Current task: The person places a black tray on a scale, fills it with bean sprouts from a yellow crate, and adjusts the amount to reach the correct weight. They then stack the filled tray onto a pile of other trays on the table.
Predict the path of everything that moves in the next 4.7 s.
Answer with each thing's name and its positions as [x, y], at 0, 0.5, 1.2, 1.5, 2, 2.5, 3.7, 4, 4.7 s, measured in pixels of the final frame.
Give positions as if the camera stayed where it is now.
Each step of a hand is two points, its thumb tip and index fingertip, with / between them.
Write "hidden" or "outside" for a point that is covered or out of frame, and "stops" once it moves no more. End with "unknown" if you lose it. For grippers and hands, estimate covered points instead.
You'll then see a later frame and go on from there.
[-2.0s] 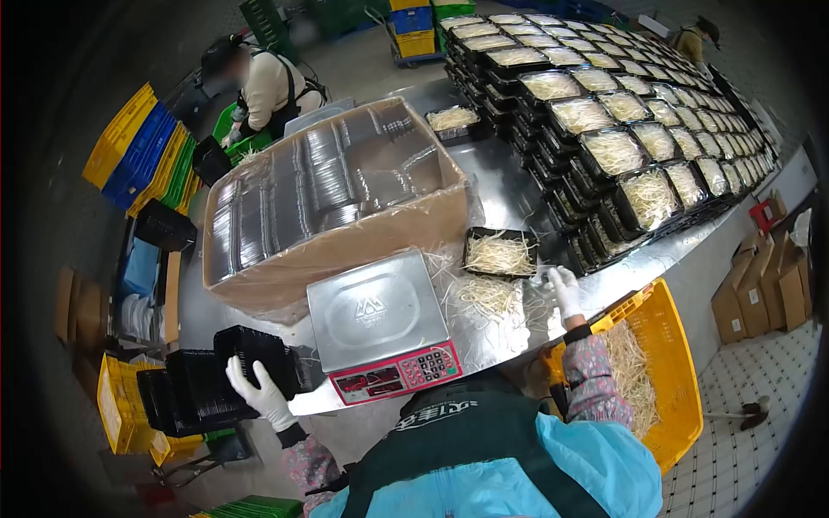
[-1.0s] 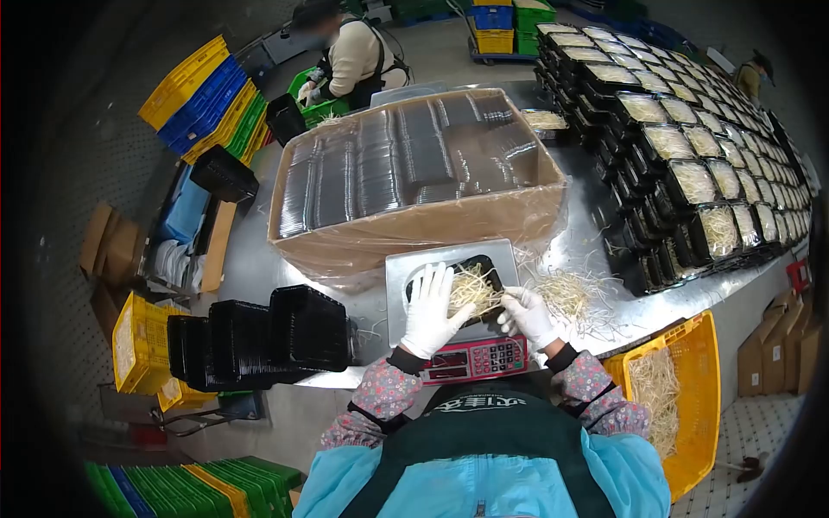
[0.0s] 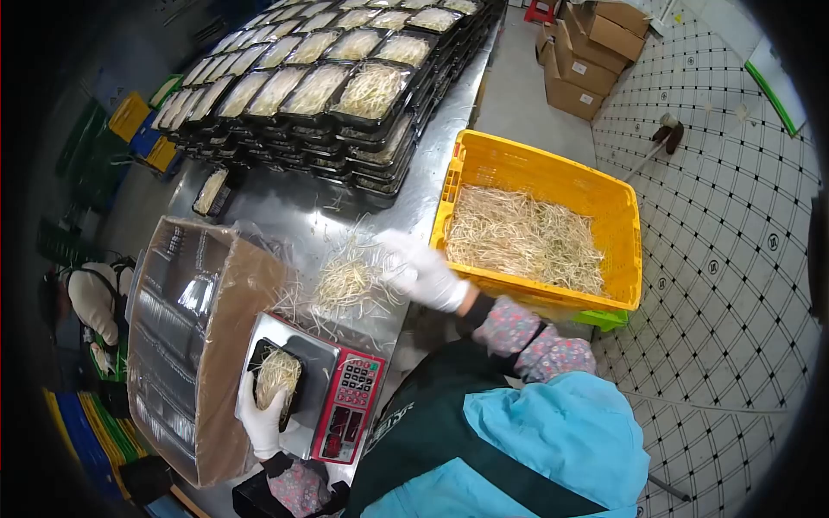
handful of bean sprouts: hidden [504, 251] [505, 227] [500, 248] [503, 241] [498, 211] [266, 376] [256, 357] [259, 302]
left hand: [279, 396]/[250, 375] [294, 313]/[276, 297] [292, 347]/[281, 334] [285, 351]/[274, 340] [237, 429]/[224, 421] [249, 421]/[235, 417] [265, 395]/[245, 385] [270, 392]/[253, 384] [266, 394]/[251, 389]
right hand: [387, 279]/[382, 239] [511, 268]/[510, 229] [521, 250]/[519, 210] [512, 268]/[511, 224] [520, 254]/[505, 226] [519, 214]/[512, 193] [282, 356]/[273, 347] [273, 316]/[268, 309] [283, 292]/[271, 287]

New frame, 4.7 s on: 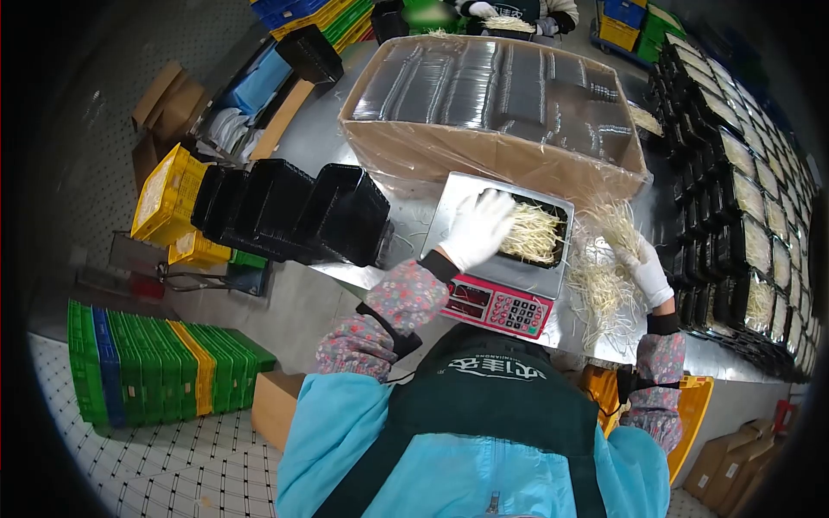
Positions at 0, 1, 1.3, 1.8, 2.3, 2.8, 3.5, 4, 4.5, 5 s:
black plastic tray: [523, 229] [523, 229] [523, 229] [523, 229] [523, 229] [522, 229] [473, 227] [475, 209] [504, 229] [501, 230]
clear plastic lid: hidden hidden hidden hidden hidden hidden hidden hidden [592, 136] [616, 130]
handful of bean sprouts: [618, 229] [609, 248] [603, 278] [603, 278] [603, 278] hidden hidden hidden hidden hidden
left hand: [509, 225]/[509, 206] [508, 224]/[511, 205] [468, 203]/[469, 181] [505, 224]/[504, 204] [509, 225]/[507, 208] [534, 229]/[536, 213] [484, 224]/[485, 210] [483, 208]/[481, 192] [514, 226]/[510, 202] [474, 203]/[480, 191]
right hand: [618, 248]/[616, 230] [612, 256]/[617, 248] [604, 276]/[618, 242] [502, 245]/[507, 211] [591, 234]/[589, 228] [549, 242]/[558, 242] [549, 221]/[558, 194] [539, 263]/[542, 232] [598, 154]/[599, 157] [638, 111]/[638, 106]

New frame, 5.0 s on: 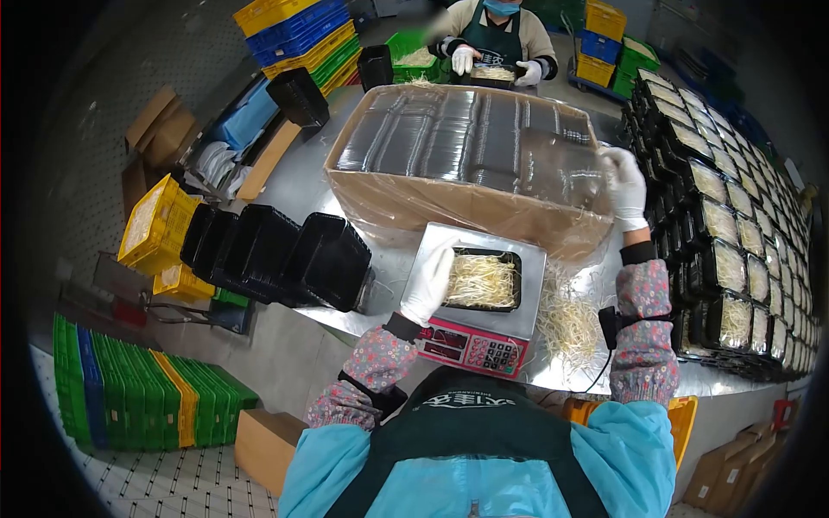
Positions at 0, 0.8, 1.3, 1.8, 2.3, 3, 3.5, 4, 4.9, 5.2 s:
black plastic tray: [478, 278] [478, 278] [478, 278] [478, 278] [478, 278] [474, 281] [476, 274] [476, 271] [644, 215] [622, 213]
clear plastic lid: [583, 179] [469, 321] [478, 362] [478, 364] [474, 276] [474, 279] [476, 274] [476, 269] [645, 213] [624, 211]
left hand: [450, 255]/[455, 242] [431, 278]/[429, 259] [454, 358]/[468, 348] [449, 374]/[476, 355] [429, 263]/[427, 246] [439, 264]/[435, 260] [437, 287]/[434, 291] [454, 289]/[471, 309] [485, 288]/[489, 307] [462, 302]/[469, 314]
right hand: [604, 159]/[604, 154] [482, 301]/[475, 286] [506, 347]/[495, 341] [501, 382]/[486, 365] [511, 265]/[514, 238] [514, 263]/[522, 270] [509, 295]/[520, 296] [436, 252]/[451, 245] [654, 231]/[650, 236] [625, 221]/[630, 228]

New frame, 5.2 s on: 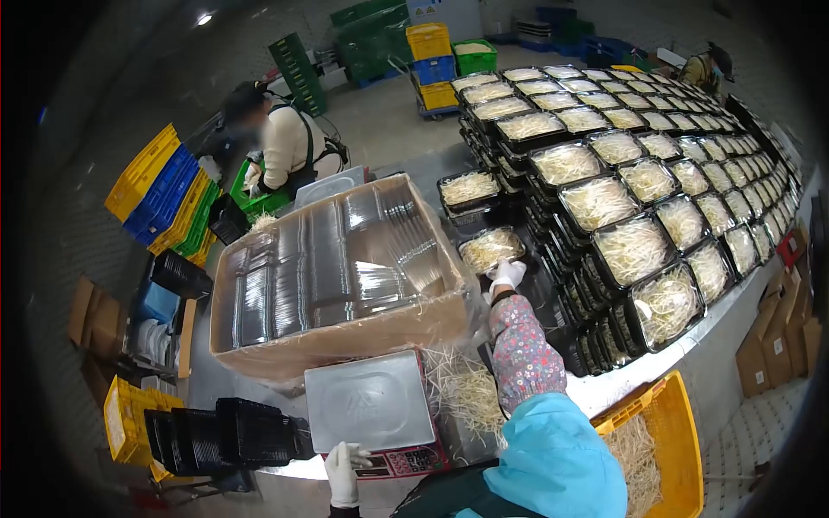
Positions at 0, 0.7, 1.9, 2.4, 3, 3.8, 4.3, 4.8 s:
black plastic tray: [255, 431] [255, 431] [250, 425] [246, 366] [515, 381] [503, 377] stops
left hand: [342, 444]/[357, 448] [245, 461]/[230, 456] [240, 455]/[237, 453] [255, 412]/[249, 399] [503, 433]/[525, 406] [618, 456]/[627, 439] [611, 466]/[634, 437] [593, 451]/[607, 434]
right hand: [499, 256]/[509, 258] [521, 277]/[516, 275] [480, 222]/[492, 205] [508, 277]/[518, 244] outside/[673, 512] [645, 465]/[660, 450] [605, 444]/[619, 432] [603, 466]/[617, 447]

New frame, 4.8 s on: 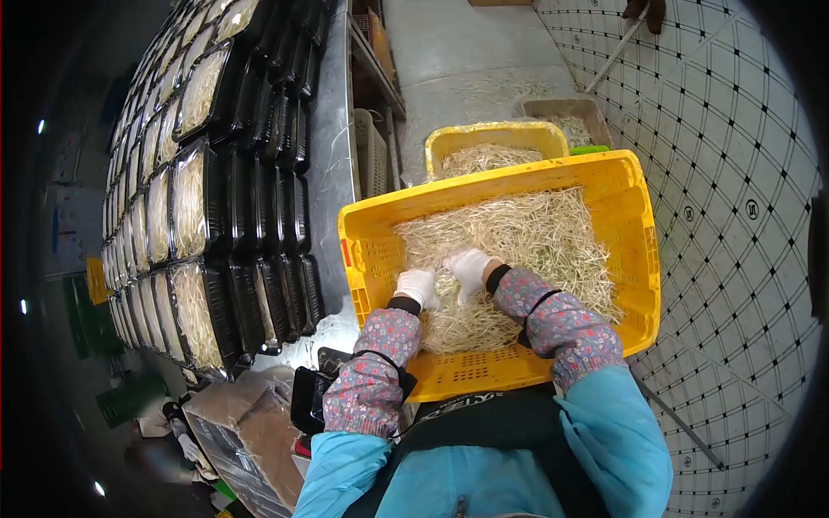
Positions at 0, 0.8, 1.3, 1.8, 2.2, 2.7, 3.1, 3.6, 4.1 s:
left hand: [437, 307]/[428, 274] [488, 283]/[489, 245] [504, 282]/[496, 257] [500, 264]/[482, 243] [517, 333]/[511, 284] [500, 334]/[500, 280] [496, 293]/[484, 272] [488, 343]/[508, 312] [501, 283]/[497, 270]
right hand: [460, 302]/[449, 269] [524, 282]/[514, 242] [530, 259]/[524, 235] [515, 250]/[513, 222] [555, 312]/[528, 267] [553, 308]/[529, 258] [538, 273]/[530, 257] [519, 284]/[510, 244] [547, 268]/[533, 251]

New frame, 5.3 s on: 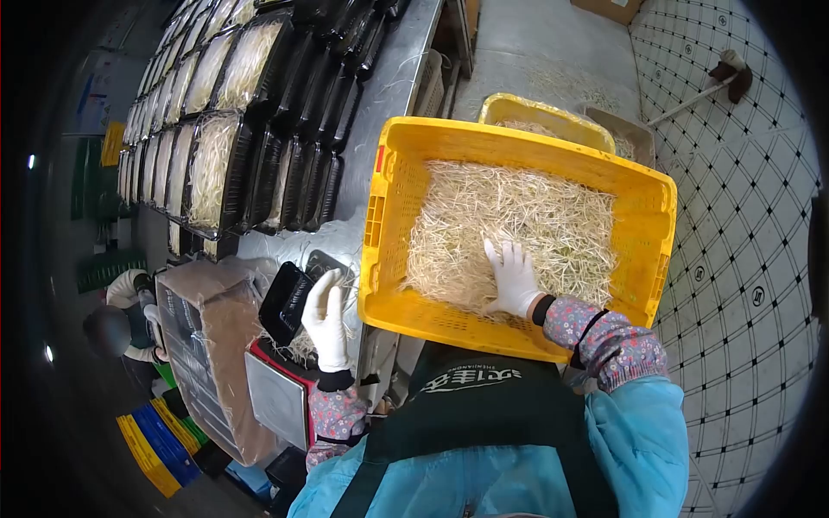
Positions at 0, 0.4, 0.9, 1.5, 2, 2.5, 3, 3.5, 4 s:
black plastic tray: [286, 303] [286, 303] [286, 303] [293, 296] [252, 403] [259, 408] [258, 419] [254, 417] [250, 427]
handful of bean sprouts: hidden hidden [475, 267] [500, 255] [367, 298] [255, 422] [257, 423] [250, 417] [249, 427]
left hand: [337, 291]/[331, 273] [259, 325]/[246, 318] [260, 333]/[249, 335] [281, 320]/[281, 318] [269, 386]/[228, 409] [263, 419]/[259, 408] [261, 417]/[241, 412] [260, 414]/[246, 411] [246, 444]/[231, 443]
right hand: [487, 307]/[493, 242] [499, 272]/[500, 212] [481, 303]/[485, 233] [509, 275]/[516, 228] [392, 294]/[364, 261] [261, 414]/[244, 411] [275, 422]/[249, 408] [250, 389]/[251, 384] [261, 331]/[261, 321]

